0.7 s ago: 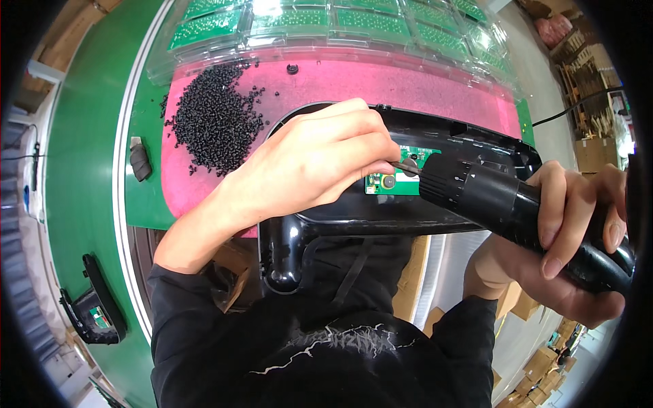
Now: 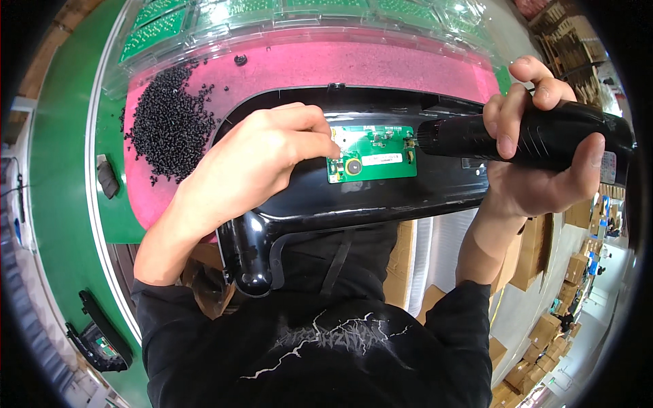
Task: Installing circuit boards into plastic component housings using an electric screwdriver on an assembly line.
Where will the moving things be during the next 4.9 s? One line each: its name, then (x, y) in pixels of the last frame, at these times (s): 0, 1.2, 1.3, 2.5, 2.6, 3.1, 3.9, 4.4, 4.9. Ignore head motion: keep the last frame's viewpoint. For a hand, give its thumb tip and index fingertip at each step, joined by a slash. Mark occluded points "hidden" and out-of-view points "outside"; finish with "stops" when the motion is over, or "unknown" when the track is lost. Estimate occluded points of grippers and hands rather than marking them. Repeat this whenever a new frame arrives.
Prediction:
black electric screwdriver: (525, 137) (472, 168) (466, 179) (434, 140) (412, 129) (432, 151) (453, 194) (427, 204) (397, 199)
left hand: (304, 149)/(335, 143) (321, 154)/(343, 130) (318, 156)/(337, 128) (309, 134)/(328, 103) (307, 133)/(322, 99) (312, 155)/(332, 121) (315, 146)/(330, 141) (325, 129)/(314, 121) (325, 150)/(319, 135)
right hand: (601, 160)/(541, 88) (598, 273)/(586, 193) (587, 306)/(581, 226) (565, 197)/(445, 87) (556, 173)/(414, 77) (588, 209)/(500, 100) (580, 320)/(556, 192) (545, 317)/(474, 170) (506, 345)/(422, 167)

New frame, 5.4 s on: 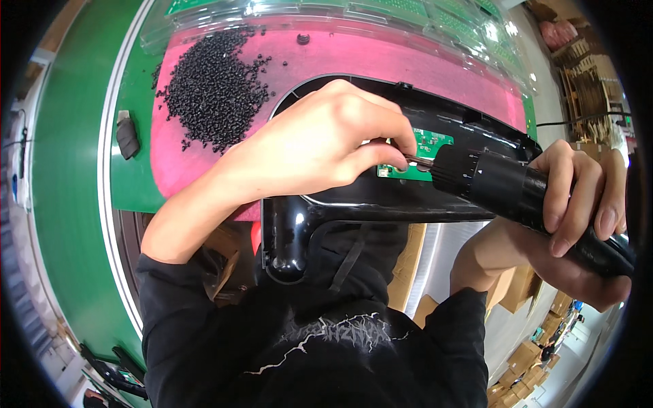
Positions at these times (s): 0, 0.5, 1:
black electric screwdriver: (525, 196) (549, 193) (551, 183)
left hand: (394, 158)/(405, 148) (414, 149)/(367, 57) (359, 82)/(379, 63)
right hand: (601, 317)/(609, 236) (604, 253)/(581, 169) (592, 256)/(566, 171)

